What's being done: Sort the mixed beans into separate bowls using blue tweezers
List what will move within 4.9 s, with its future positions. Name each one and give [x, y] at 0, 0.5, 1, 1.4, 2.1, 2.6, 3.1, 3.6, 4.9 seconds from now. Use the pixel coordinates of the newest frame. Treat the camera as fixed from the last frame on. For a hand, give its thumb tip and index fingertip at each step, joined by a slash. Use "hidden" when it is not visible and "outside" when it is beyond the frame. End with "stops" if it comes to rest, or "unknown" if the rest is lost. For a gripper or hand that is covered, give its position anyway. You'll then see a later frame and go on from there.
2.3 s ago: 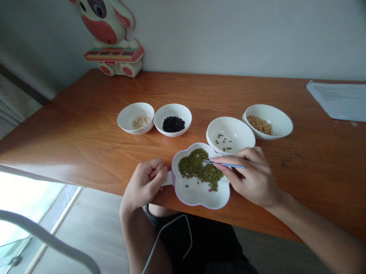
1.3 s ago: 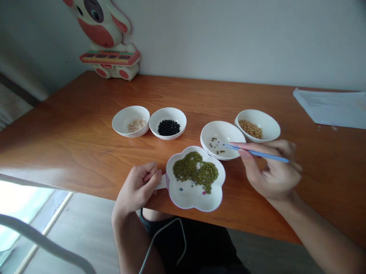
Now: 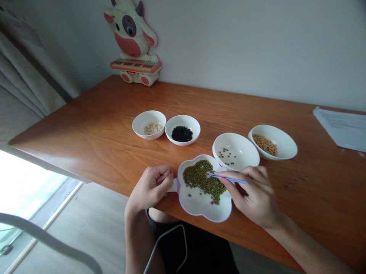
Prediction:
blue tweezers: [229, 179] [234, 175] [231, 177] [232, 182] [232, 181] [230, 180] [232, 179] [266, 175] [236, 183]
right hand: [222, 176]/[219, 174] [227, 174]/[224, 170] [224, 174]/[221, 170] [224, 176]/[218, 171] [226, 179]/[222, 175] [225, 178]/[221, 174] [228, 178]/[222, 173] [250, 171]/[247, 163] [231, 179]/[225, 176]

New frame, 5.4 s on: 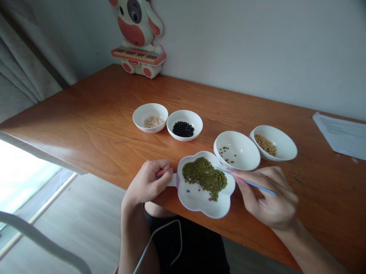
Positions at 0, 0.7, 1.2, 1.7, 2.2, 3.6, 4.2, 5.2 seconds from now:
blue tweezers: [246, 180] [238, 184] [234, 179] [234, 177] [238, 179] [230, 178] [258, 182] [232, 178]
right hand: [238, 176]/[233, 171] [231, 180]/[228, 177] [230, 177]/[225, 175] [229, 176]/[226, 172] [231, 176]/[228, 172] [226, 177]/[221, 172] [245, 175]/[246, 168] [226, 177]/[224, 173]

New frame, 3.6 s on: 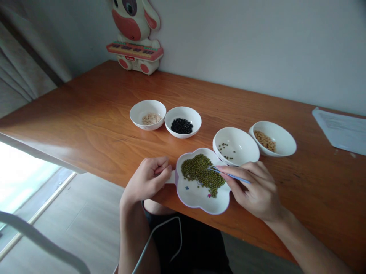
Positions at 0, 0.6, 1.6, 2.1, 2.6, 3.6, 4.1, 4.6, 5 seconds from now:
blue tweezers: [229, 174] [258, 178] [232, 175] [232, 173] [232, 173] [232, 171] [280, 165] [241, 171] [238, 173]
right hand: [226, 173]/[221, 169] [245, 171]/[245, 164] [226, 173]/[224, 170] [226, 172]/[223, 169] [227, 172]/[225, 169] [230, 170]/[226, 168] [263, 162]/[265, 155] [236, 170]/[235, 169] [233, 172]/[232, 171]

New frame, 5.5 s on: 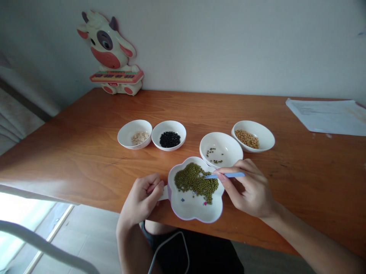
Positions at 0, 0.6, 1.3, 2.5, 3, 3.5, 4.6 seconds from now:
right hand: [221, 175]/[217, 175] [225, 176]/[220, 174] [217, 181]/[212, 178] [218, 177]/[212, 175] [217, 177]/[212, 176] [218, 175]/[213, 175] [216, 178]/[210, 176]

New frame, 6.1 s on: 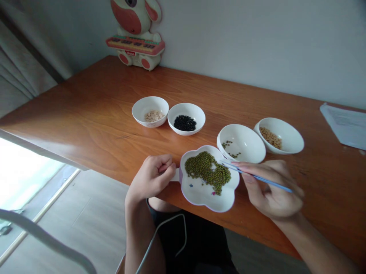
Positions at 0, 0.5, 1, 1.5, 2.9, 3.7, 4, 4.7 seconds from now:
blue tweezers: [256, 177] [231, 167] [233, 169] [231, 165] [227, 162] [236, 161] [228, 163] [229, 163]
right hand: [242, 171]/[239, 164] [225, 165]/[223, 161] [225, 166]/[223, 163] [226, 164]/[222, 162] [222, 162]/[220, 159] [229, 160]/[225, 157] [223, 162]/[221, 159] [224, 162]/[222, 159]

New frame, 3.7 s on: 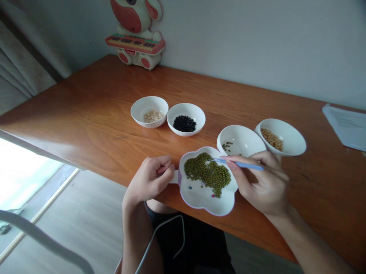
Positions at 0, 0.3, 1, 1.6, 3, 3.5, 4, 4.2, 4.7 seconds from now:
blue tweezers: [236, 163] [228, 165] [229, 165] [229, 166] [227, 164] [228, 165] [232, 165] [275, 164] [239, 166]
right hand: [229, 162]/[225, 158] [223, 163]/[220, 161] [224, 163]/[222, 161] [224, 164]/[223, 162] [224, 164]/[220, 162] [224, 164]/[220, 162] [231, 164]/[224, 160] [256, 159]/[256, 151] [234, 163]/[231, 160]

